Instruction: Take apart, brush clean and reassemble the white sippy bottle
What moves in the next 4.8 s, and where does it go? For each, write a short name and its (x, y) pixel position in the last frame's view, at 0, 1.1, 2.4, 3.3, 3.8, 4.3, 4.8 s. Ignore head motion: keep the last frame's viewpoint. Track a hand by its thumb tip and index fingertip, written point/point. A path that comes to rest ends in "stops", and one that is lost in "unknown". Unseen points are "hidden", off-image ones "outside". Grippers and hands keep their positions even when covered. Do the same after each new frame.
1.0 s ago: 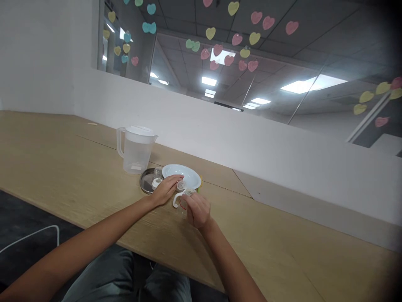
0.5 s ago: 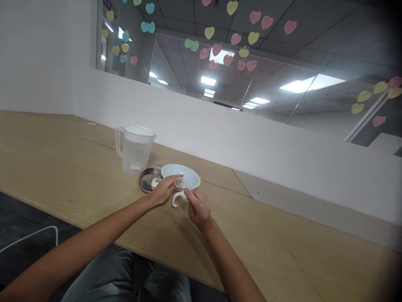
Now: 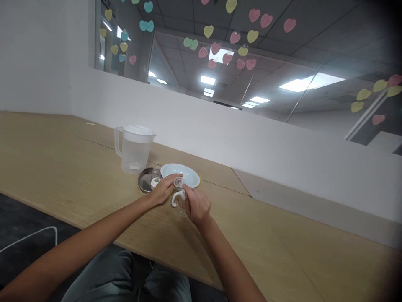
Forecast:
clear round straw insert: (178, 183) (178, 181) (181, 184) (180, 181) (178, 177) (175, 180) (171, 171)
thin wire straw brush: (182, 186) hidden (183, 186) (185, 188) (207, 173) (192, 180) (191, 184)
left hand: (178, 182)/(184, 178) (177, 182)/(184, 177) (179, 183)/(185, 180) (177, 178)/(183, 176) (174, 176)/(178, 175) (175, 178)/(177, 179) (173, 175)/(180, 174)
right hand: (187, 195)/(183, 185) (182, 194)/(175, 184) (182, 186)/(181, 185) (191, 195)/(189, 198) (216, 182)/(215, 184) (200, 178)/(199, 179) (197, 185)/(194, 186)

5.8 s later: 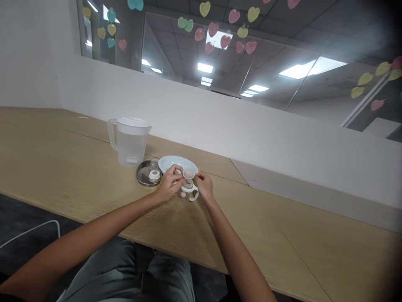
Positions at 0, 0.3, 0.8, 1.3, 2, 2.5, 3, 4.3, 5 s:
clear sippy bottle with white handles: (187, 192) (187, 192) (187, 192) (187, 192) (187, 192) (187, 192) (187, 192) (177, 184) (176, 183)
white screw collar with nipple: (155, 174) (155, 174) (153, 163) (152, 154) (179, 183) (173, 186) (176, 181) (182, 176) (179, 176)
left hand: (187, 178)/(189, 181) (183, 179)/(189, 180) (158, 167)/(154, 167) (151, 154)/(149, 156) (175, 181)/(175, 177) (167, 172)/(166, 174) (166, 168)/(168, 171) (181, 186)/(182, 167) (179, 184)/(181, 170)
right hand: (195, 176)/(192, 177) (194, 176)/(192, 176) (194, 177)/(193, 176) (211, 169)/(206, 170) (173, 186)/(177, 175) (166, 186)/(172, 181) (170, 181)/(177, 177) (185, 175)/(187, 173) (183, 181)/(182, 179)

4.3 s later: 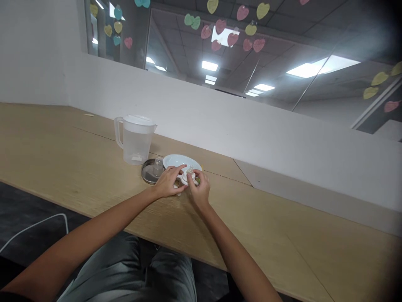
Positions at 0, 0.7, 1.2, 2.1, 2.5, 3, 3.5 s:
clear dome cap: (158, 165) (158, 165) (158, 165) (158, 165) (158, 165) (159, 165) (193, 170)
left hand: (185, 185)/(187, 167) (184, 183)/(186, 170) (183, 184)/(187, 170) (185, 186)/(186, 167) (180, 174)/(177, 158) (162, 167)/(159, 162) (191, 176)/(195, 165)
right hand: (190, 174)/(192, 172) (189, 181)/(187, 178) (191, 180)/(193, 172) (185, 175)/(194, 168) (185, 174)/(195, 168) (185, 175)/(193, 168) (184, 178)/(196, 164)

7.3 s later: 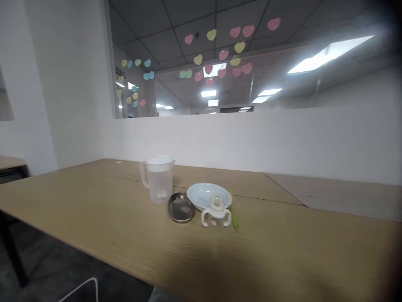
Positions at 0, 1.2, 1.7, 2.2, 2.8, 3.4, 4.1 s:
clear dome cap: (217, 202) (217, 202) (217, 202) (216, 201) (216, 201) (215, 201) (228, 195)

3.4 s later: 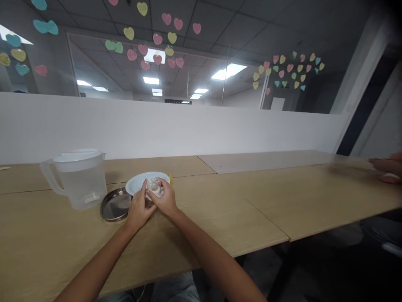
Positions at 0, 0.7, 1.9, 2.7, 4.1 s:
white screw collar with nipple: (155, 189) (154, 192) (149, 192) (150, 189) (171, 166)
clear dome cap: (155, 185) (164, 176) (162, 184) hidden hidden
right hand: (148, 192)/(156, 178) (158, 180)/(165, 171) (166, 183)/(164, 177) (144, 198)/(150, 182) (173, 171)/(169, 167)

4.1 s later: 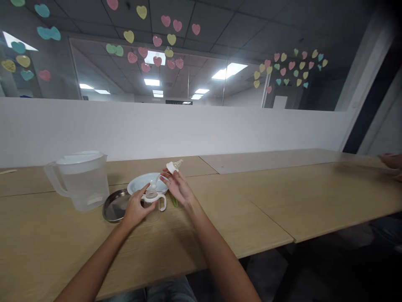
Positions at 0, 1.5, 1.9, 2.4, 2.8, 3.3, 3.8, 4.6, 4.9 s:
white screw collar with nipple: (173, 167) (164, 175) (163, 179) (162, 184) (169, 175) (172, 180) stops
clear round straw insert: (153, 186) (152, 193) (152, 193) (152, 194) (152, 193) stops
right hand: (174, 171)/(170, 168) (163, 178)/(161, 178) unknown

